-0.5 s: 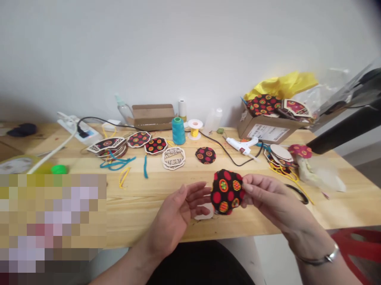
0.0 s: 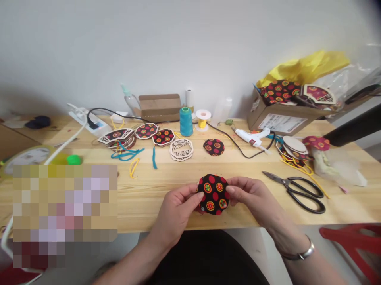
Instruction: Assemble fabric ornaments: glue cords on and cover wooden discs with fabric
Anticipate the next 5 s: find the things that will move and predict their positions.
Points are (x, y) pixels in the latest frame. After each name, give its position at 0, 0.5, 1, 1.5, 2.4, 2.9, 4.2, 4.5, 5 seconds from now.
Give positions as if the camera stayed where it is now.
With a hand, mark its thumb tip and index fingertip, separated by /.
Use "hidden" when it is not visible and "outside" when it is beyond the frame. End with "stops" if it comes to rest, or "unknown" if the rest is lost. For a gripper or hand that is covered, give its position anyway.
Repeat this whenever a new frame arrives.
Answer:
black fabric circle with red and yellow dots: (213, 194) (215, 190) (210, 196) (241, 170) (271, 169) (218, 199) (213, 191) stops
left hand: (206, 192)/(211, 186) (211, 192)/(215, 198) (216, 215)/(220, 222) unknown
right hand: (224, 186)/(221, 189) (224, 183)/(228, 191) (225, 190)/(227, 196) (253, 170)/(255, 178) (278, 169)/(281, 177) (224, 187)/(228, 193) (224, 184)/(223, 187) stops

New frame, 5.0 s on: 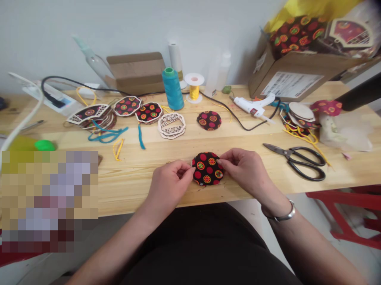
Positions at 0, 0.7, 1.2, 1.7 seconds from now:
left hand: (194, 169)/(193, 174) (193, 169)/(193, 173) (192, 169)/(191, 174) (186, 170)/(186, 164)
right hand: (221, 161)/(220, 164) (220, 161)/(219, 164) (220, 161)/(220, 162) (233, 163)/(227, 151)

